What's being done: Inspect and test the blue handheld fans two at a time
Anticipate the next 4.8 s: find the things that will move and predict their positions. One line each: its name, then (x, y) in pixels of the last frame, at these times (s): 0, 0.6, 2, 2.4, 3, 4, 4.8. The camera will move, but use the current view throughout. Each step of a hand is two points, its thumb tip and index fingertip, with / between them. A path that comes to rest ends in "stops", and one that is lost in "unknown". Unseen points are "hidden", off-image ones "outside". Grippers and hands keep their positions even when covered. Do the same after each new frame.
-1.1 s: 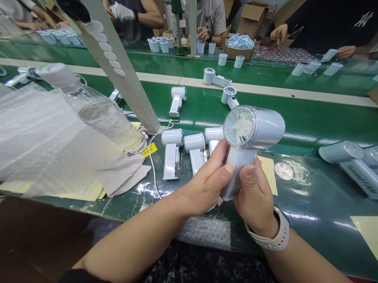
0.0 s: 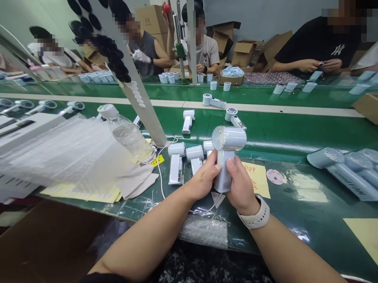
light blue handheld fan: (227, 154) (225, 151) (227, 153) (207, 154) (223, 171) (206, 184) (227, 162)
right hand: (228, 159)/(219, 152) (230, 163)/(221, 154) (236, 154)/(219, 172) (213, 178)/(207, 158) (209, 196)/(205, 180) (204, 196)/(206, 182) (219, 175)/(225, 161)

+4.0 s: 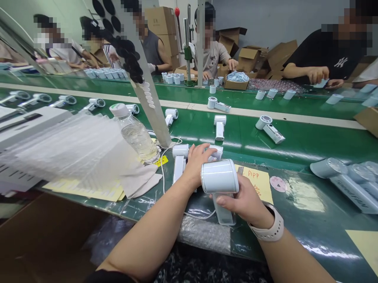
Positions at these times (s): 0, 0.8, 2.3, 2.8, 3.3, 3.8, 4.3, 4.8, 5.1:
light blue handheld fan: (221, 189) (240, 167) (331, 178) stops
light blue handheld fan: (220, 127) (220, 127) (234, 128) (215, 150) (201, 149) (188, 144) (193, 148) (185, 147) (189, 146)
light blue handheld fan: (270, 129) (270, 129) (247, 124) (226, 141) (212, 154) (201, 140) (207, 143) (201, 141) (206, 141)
white charging cable: (200, 218) (200, 218) (200, 218) (200, 218) (200, 218) (213, 219) (208, 228) (206, 234) (206, 228)
left hand: (213, 160)/(216, 153) (213, 159)/(215, 148) (206, 150)/(210, 144) (207, 142)/(208, 144) (190, 138)/(210, 143) (170, 133)/(196, 143) (174, 136)/(200, 149) (167, 135)/(195, 149) (172, 136)/(198, 151)
right hand: (213, 200)/(213, 186) (225, 179)/(231, 165) (231, 136)/(237, 136) (218, 167)/(221, 154) (224, 167)/(221, 156) (226, 179)/(224, 181) (206, 180)/(209, 191) (209, 176)/(211, 188) (214, 170)/(213, 184)

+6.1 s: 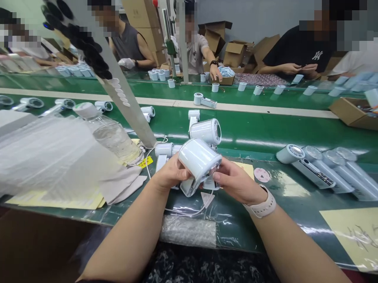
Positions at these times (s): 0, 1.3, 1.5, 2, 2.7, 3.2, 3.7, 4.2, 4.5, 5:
light blue handheld fan: (196, 165) (194, 145) (192, 144) (195, 146) (194, 144) (200, 148) (197, 153) (200, 150) (204, 151) (206, 152)
light blue handheld fan: (206, 140) (224, 148) (224, 149) (223, 151) (225, 152) (226, 155) (231, 158) (233, 155) stops
left hand: (194, 174)/(203, 155) (204, 161)/(201, 145) (202, 157)/(198, 145) (204, 156)/(201, 147) (203, 152)/(196, 144) (197, 150)/(196, 144) (201, 159)/(205, 157) (199, 149)/(205, 143) (203, 153)/(205, 145) (204, 153)/(202, 150)
right hand: (215, 171)/(204, 161) (215, 163)/(218, 153) (216, 162)/(218, 153) (217, 158)/(217, 153) (222, 153)/(222, 154) (231, 144)/(217, 147) (233, 150)/(227, 160) (239, 148)/(230, 148) (239, 146)/(233, 141) (233, 148)/(229, 143)

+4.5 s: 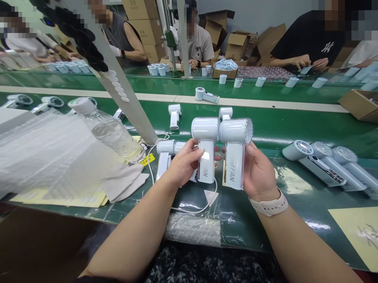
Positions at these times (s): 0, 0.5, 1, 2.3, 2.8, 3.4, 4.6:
light blue handheld fan: (206, 148) (209, 149) (208, 150) (170, 179) (163, 156) (201, 148) hidden
light blue handheld fan: (235, 151) (235, 152) (237, 154) hidden (304, 140) (235, 150) hidden
left hand: (206, 150)/(207, 142) (207, 150)/(204, 147) (208, 148)/(207, 147) (192, 172)/(198, 171) (191, 160)/(182, 154) (205, 155)/(203, 135) (206, 165)/(198, 143)
right hand: (244, 142)/(238, 137) (237, 145)/(233, 139) (238, 146)/(233, 139) unknown

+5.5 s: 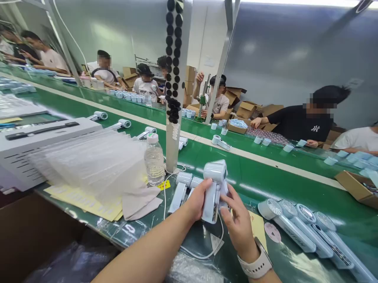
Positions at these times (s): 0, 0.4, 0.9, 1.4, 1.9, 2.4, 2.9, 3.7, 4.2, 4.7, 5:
light blue handheld fan: (212, 191) (202, 174) (205, 177) (204, 179) (198, 179) (202, 180) (223, 203) (223, 201) (210, 174) (214, 177) (216, 177)
light blue handheld fan: (222, 186) (214, 173) (218, 176) (219, 178) (217, 176) (219, 176) (243, 210) (243, 204) (242, 195) (243, 190) (242, 192)
white charging cable: (203, 258) (200, 258) (202, 272) (198, 276) (199, 269) (203, 270) (208, 246) stops
left hand: (213, 178)/(221, 184) (195, 163)/(209, 170) (196, 163)/(211, 175) (196, 171)/(207, 182) (190, 165)/(205, 180) (192, 170)/(207, 180) (213, 182)/(223, 211) (218, 183)/(227, 207) (218, 180)/(217, 177) (222, 191)/(217, 178) (225, 192)/(221, 180)
right hand: (222, 206)/(217, 196) (217, 208)/(216, 208) (208, 212)/(208, 221) (211, 207)/(207, 220) (214, 205)/(212, 221) (218, 204)/(214, 219) (247, 197)/(243, 179) (249, 191)/(229, 186) (232, 207)/(228, 197) (231, 197)/(231, 192) (232, 200)/(231, 190)

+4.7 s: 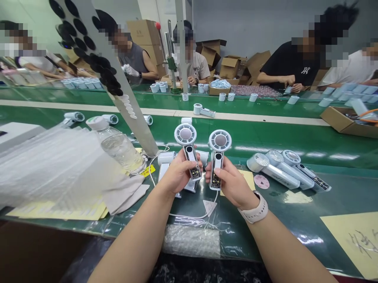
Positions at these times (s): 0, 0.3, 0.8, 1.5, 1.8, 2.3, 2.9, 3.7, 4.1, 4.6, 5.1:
light blue handheld fan: (189, 150) (190, 150) (193, 151) (191, 152) (193, 153) (193, 153) (195, 168) (198, 160) (196, 162) (200, 161) (205, 159)
light blue handheld fan: (218, 157) (217, 159) (219, 157) (220, 159) (221, 159) (221, 159) (259, 152) (223, 168) (224, 163) (228, 165) (231, 159)
left hand: (200, 163)/(195, 150) (202, 163)/(199, 151) (202, 165)/(200, 150) (199, 159)/(197, 150) (200, 160)/(198, 151) (200, 160)/(198, 152) (217, 194)/(216, 181) (196, 154)/(199, 151) (200, 172)/(207, 164) (196, 153)/(207, 158) (203, 159)/(208, 151)
right hand: (211, 167)/(212, 160) (211, 169)/(211, 159) (214, 168)/(212, 160) (216, 164)/(214, 165) (218, 164)/(215, 165) (218, 163)/(214, 163) (232, 155)/(237, 158) (230, 160)/(214, 160) (235, 153)/(217, 162) (232, 154)/(220, 167) (239, 151)/(232, 145)

